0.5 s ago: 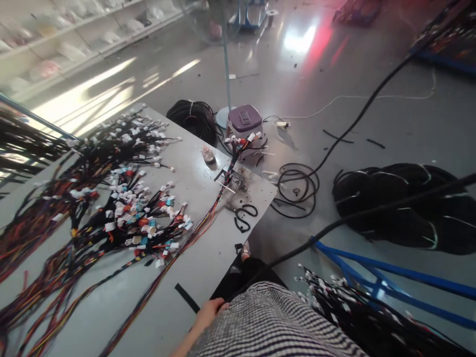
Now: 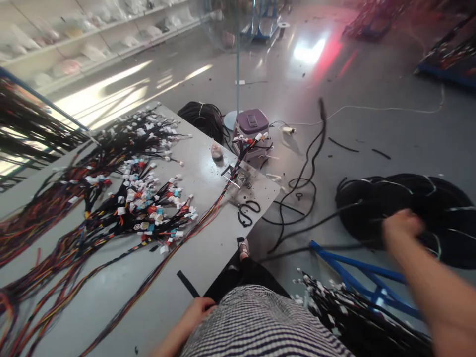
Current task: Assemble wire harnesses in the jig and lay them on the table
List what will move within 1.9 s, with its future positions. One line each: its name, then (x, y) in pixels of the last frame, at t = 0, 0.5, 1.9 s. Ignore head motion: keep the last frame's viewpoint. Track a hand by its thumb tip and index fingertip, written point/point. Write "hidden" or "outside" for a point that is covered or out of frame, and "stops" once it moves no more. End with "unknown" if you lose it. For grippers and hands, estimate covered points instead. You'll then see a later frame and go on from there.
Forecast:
long black sleeve tubing: hidden (295, 222) (272, 140)

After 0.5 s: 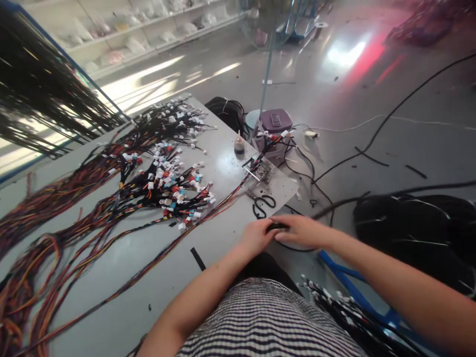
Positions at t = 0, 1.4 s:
long black sleeve tubing: (312, 217) (295, 138)
left hand: (274, 234)/(274, 232) (251, 171)/(251, 177)
right hand: (275, 235)/(269, 223) (274, 162)/(271, 165)

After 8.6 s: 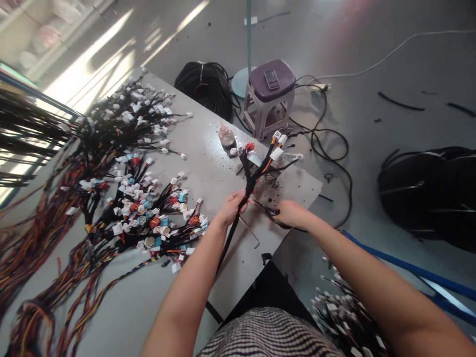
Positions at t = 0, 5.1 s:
black scissors: (271, 212) (273, 224)

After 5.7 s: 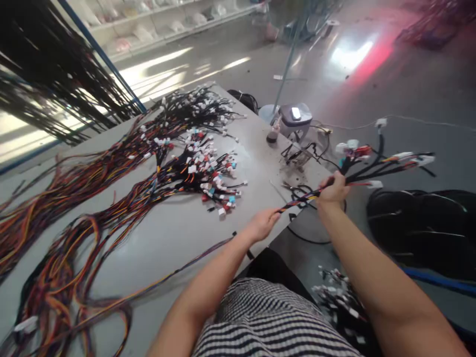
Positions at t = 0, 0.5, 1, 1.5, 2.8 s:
wire harness with white connectors: (336, 182) (316, 142) (297, 152) stops
L-shaped metal rod: (277, 191) (277, 191) (272, 187) (309, 171) (287, 157)
left hand: (274, 215)/(279, 218) (289, 157)/(285, 162) (293, 154)/(291, 160) (292, 155)/(291, 158) (283, 148)/(289, 162)
right hand: (335, 175)/(333, 179) (321, 122)/(321, 131) (277, 197)/(274, 194) (317, 177)/(311, 180) (293, 161)/(292, 165)

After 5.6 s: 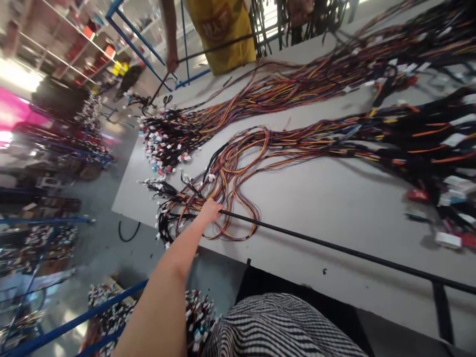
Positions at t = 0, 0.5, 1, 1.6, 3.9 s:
wire harness with white connectors: (350, 252) outside hidden hidden hidden

